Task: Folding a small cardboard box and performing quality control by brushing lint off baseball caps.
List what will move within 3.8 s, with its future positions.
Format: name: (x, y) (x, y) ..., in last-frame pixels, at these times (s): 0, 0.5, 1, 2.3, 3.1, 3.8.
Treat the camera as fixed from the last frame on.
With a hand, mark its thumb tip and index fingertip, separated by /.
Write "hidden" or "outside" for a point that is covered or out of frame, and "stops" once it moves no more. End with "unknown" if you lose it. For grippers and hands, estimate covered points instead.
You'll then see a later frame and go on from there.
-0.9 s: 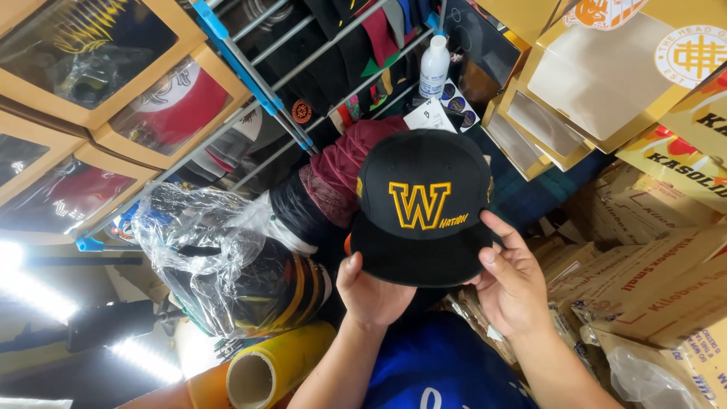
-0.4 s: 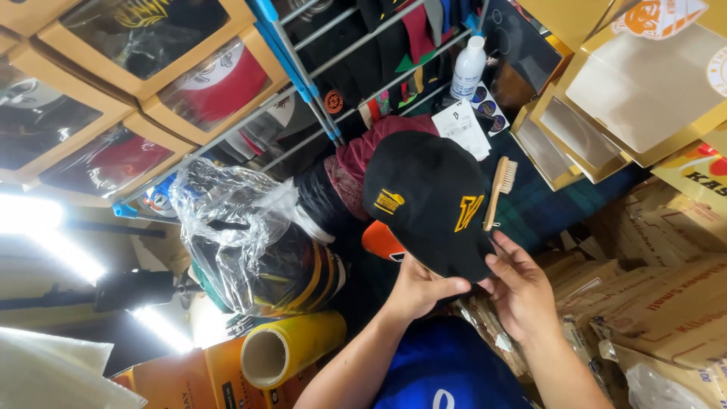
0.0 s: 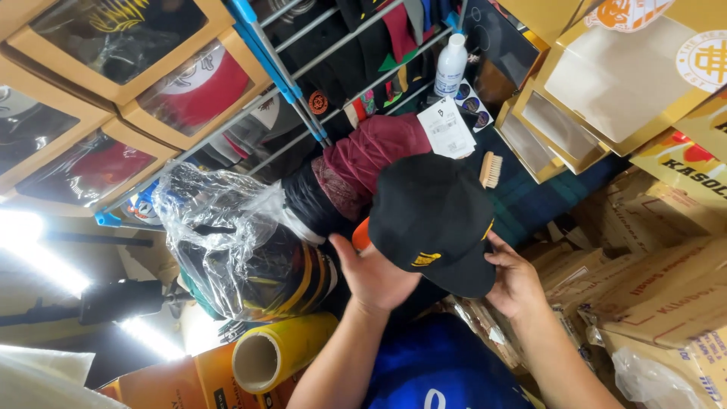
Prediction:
black cap with yellow W logo: (432, 222) (447, 210) (457, 247) (494, 246) (426, 219) (410, 222)
orange cap with black brim: (362, 235) (362, 235) (362, 235) (395, 124) stops
left hand: (337, 235)/(406, 212) (378, 224)/(370, 186) (420, 260)/(432, 233) (377, 136)/(377, 147) (391, 217)/(380, 211) (408, 341)/(407, 330)
right hand: (481, 259)/(482, 234) (502, 252)/(523, 221) (501, 272)/(501, 242) (531, 271)/(514, 249) (433, 250)/(455, 245) (426, 280)/(429, 246)

